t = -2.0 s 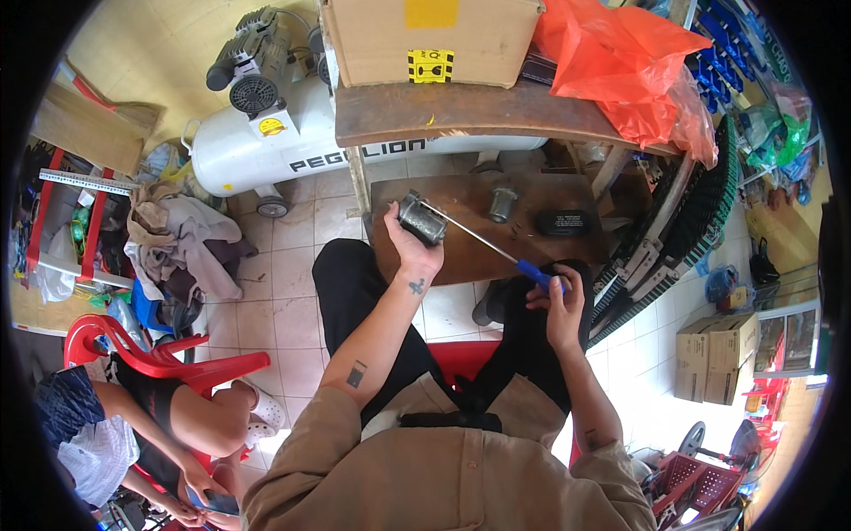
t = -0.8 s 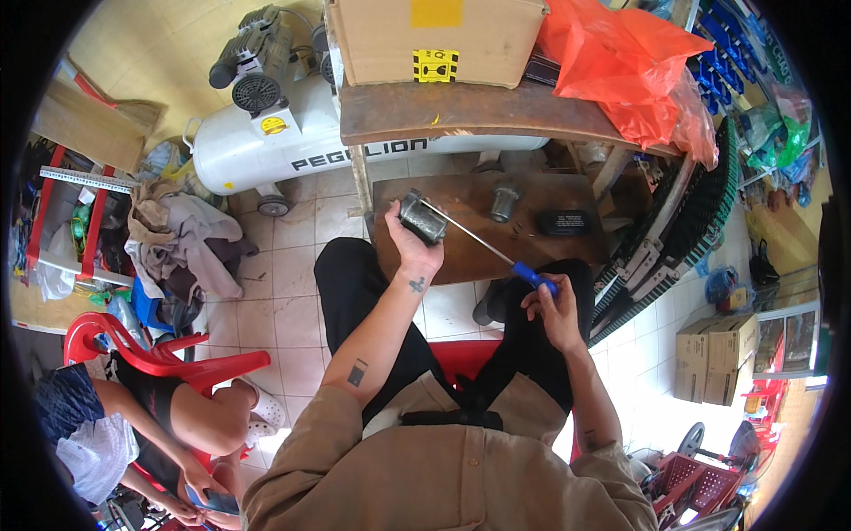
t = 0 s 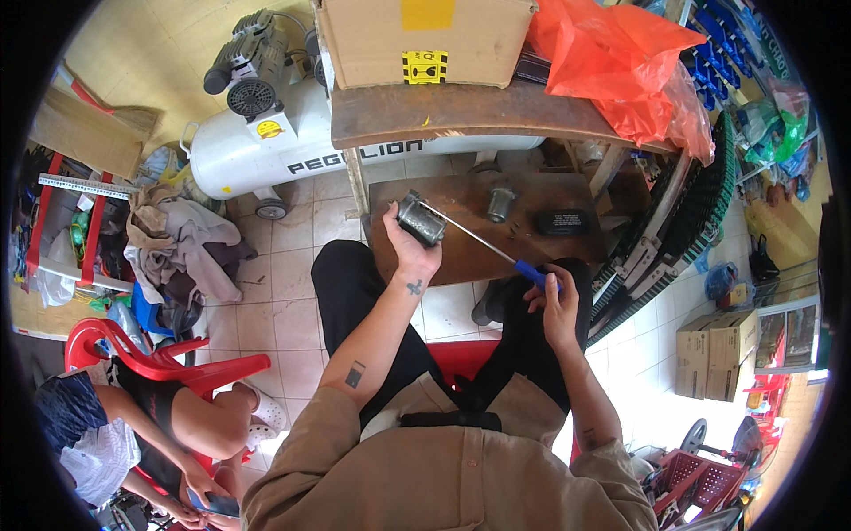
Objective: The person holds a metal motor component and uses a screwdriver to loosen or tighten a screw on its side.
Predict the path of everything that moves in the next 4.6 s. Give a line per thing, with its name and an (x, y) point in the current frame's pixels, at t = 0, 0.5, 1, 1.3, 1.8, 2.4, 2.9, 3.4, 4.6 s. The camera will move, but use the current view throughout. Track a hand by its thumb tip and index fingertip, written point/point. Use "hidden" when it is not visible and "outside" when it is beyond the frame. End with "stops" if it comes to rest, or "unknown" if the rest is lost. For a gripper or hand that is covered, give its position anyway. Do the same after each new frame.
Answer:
long blue-handled screwdriver: (492, 247) (490, 250) (489, 250) (485, 252) (478, 261) (481, 263) (479, 260) (477, 262) (487, 250)
grey metal starter motor: (422, 220) (420, 220) (421, 220) (422, 220) (420, 221) (424, 222) (421, 220) (421, 219) (405, 207)
left hand: (392, 203)/(413, 201) (392, 204)/(414, 200) (392, 204)/(414, 199) (393, 205)/(415, 200) (392, 199)/(415, 201) (395, 201)/(419, 204) (393, 199)/(416, 200) (396, 197)/(418, 200) (413, 218)/(391, 195)
right hand: (548, 277)/(542, 267) (553, 277)/(540, 274) (538, 285)/(540, 271) (536, 281)/(530, 280) (512, 298)/(515, 285) (521, 295)/(508, 301) (517, 290)/(507, 288) (516, 292)/(502, 303) (516, 285)/(500, 294)

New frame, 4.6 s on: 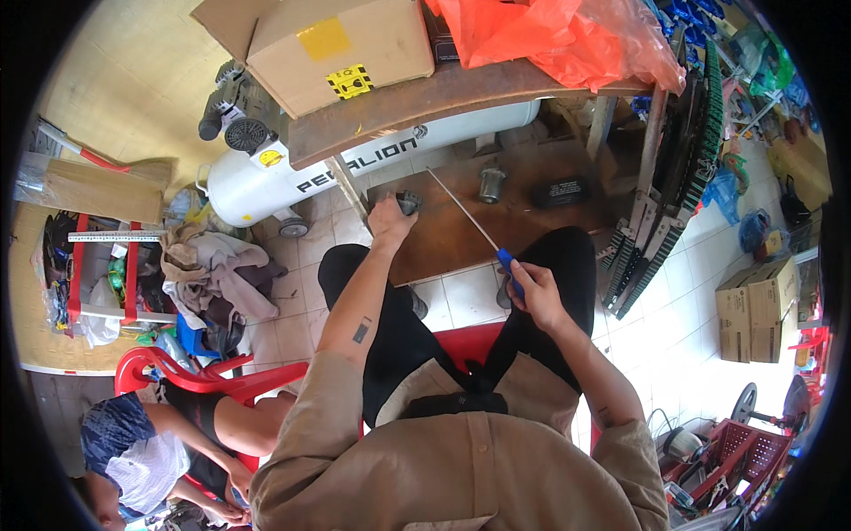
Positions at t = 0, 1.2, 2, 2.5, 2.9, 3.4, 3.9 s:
long blue-handled screwdriver: (481, 232) (490, 234) (530, 223) (502, 232) (509, 177) (506, 186) (509, 171)
grey metal starter motor: (491, 183) (491, 183) (480, 190) (433, 227) (423, 212) (423, 210) (434, 211)
left hand: (418, 214)/(393, 196) (477, 204)/(452, 174) (488, 194)/(474, 182) (433, 220)/(430, 207) (417, 204)/(426, 196) (407, 201)/(434, 195) (426, 202)/(439, 200)
right hand: (515, 263)/(503, 274) (516, 268)/(503, 259) (524, 258)/(519, 241) (504, 246)/(514, 268) (517, 201)/(527, 195) (516, 210)/(528, 203) (494, 207)/(502, 204)

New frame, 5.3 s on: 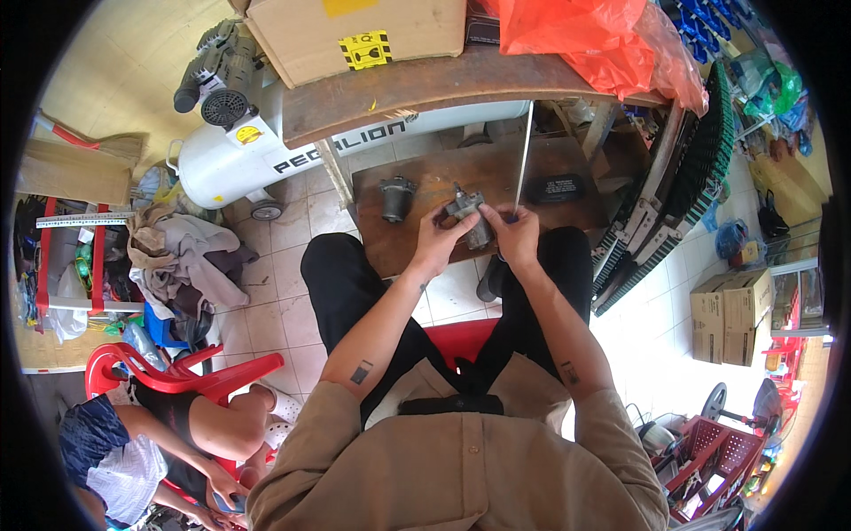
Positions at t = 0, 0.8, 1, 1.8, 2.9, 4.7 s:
long blue-handled screwdriver: (523, 170) (518, 167) (506, 170) (499, 169) (501, 170) (489, 175)
right hand: (483, 208)/(489, 214) (486, 204)/(490, 207) (487, 206)/(493, 209) (488, 206)/(495, 210) (487, 203)/(494, 205) (491, 212)/(503, 200)

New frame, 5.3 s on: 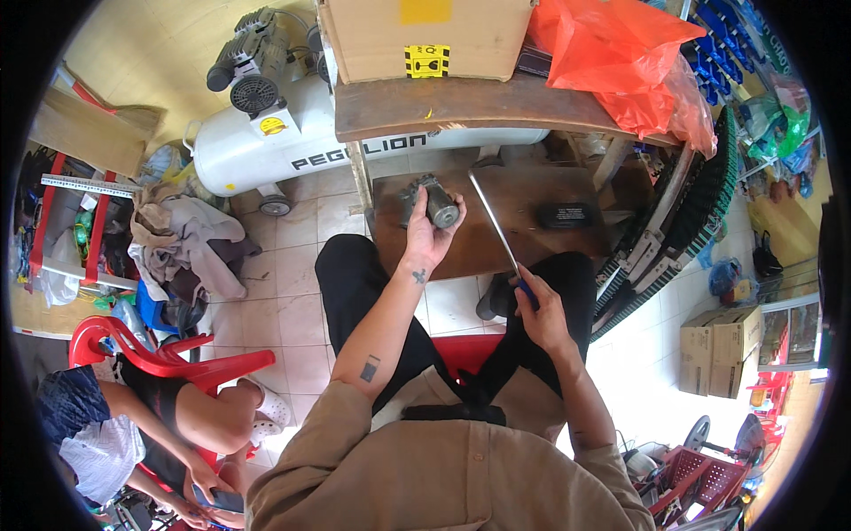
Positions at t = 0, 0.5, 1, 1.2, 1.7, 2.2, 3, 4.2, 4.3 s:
left hand: (419, 186)/(442, 189) (419, 183)/(439, 187) (425, 183)/(435, 186) (426, 184)/(435, 185) (429, 185)/(422, 185) (422, 184)/(415, 184) (419, 186)/(399, 190) (425, 193)/(413, 189) (425, 193)/(414, 189)
right hand: (521, 291)/(519, 266) (515, 289)/(514, 267) (515, 289)/(513, 267) (515, 289)/(513, 266) (516, 295)/(519, 269) (523, 293)/(529, 276) (553, 275)/(548, 263) (570, 277)/(551, 279) (575, 278)/(551, 283)

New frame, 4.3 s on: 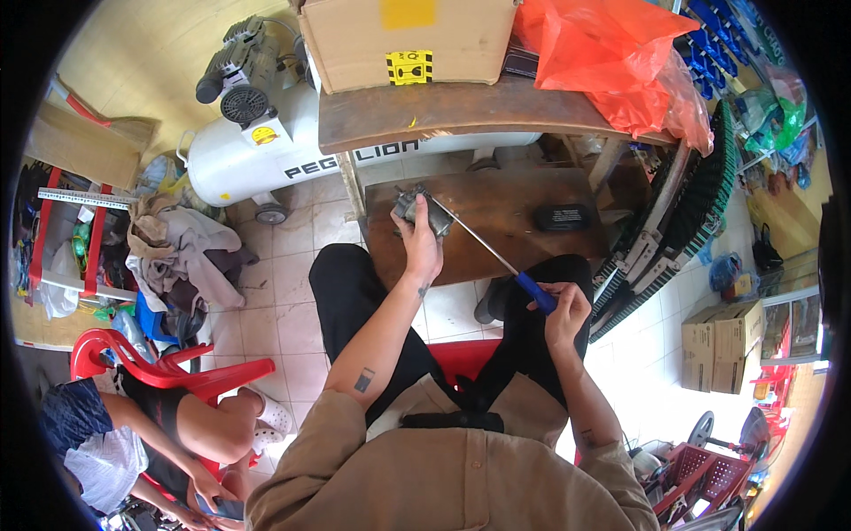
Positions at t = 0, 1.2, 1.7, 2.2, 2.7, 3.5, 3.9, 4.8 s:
left hand: (420, 199)/(409, 195) (441, 205)/(417, 202) (428, 198)/(401, 196) (435, 201)/(408, 197) (434, 199)/(406, 197) (436, 200)/(408, 198) (429, 199)/(399, 195) (429, 198)/(403, 196)
right hand: (573, 281)/(549, 286) (587, 279)/(564, 285) (552, 280)/(538, 284) (556, 279)/(538, 270) (557, 276)/(541, 265) (543, 281)/(542, 265) (546, 278)/(553, 257) (537, 285)/(544, 257)

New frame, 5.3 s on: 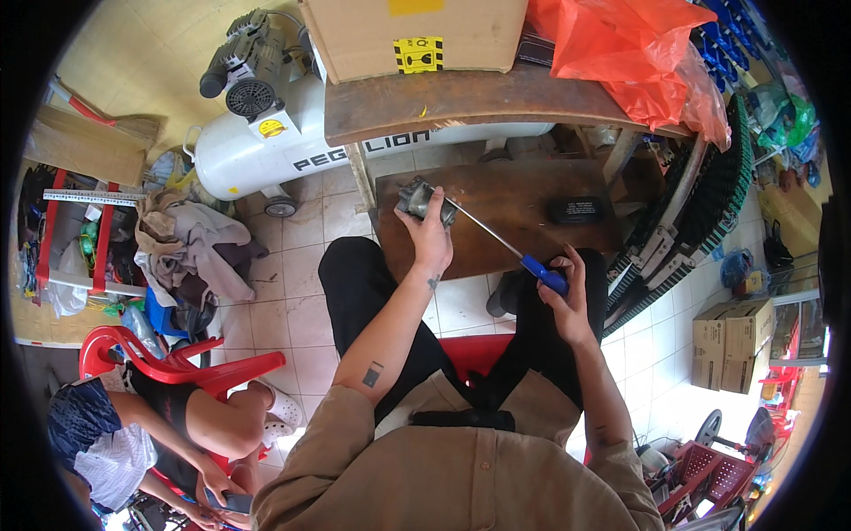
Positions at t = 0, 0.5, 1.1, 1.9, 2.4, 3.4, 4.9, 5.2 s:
right hand: (552, 277)/(562, 249) (554, 280)/(549, 258) (582, 268)/(563, 260) (570, 270)/(543, 266) (592, 268)/(564, 261) (565, 268)/(548, 267) (555, 275)/(558, 257) (555, 275)/(557, 253)

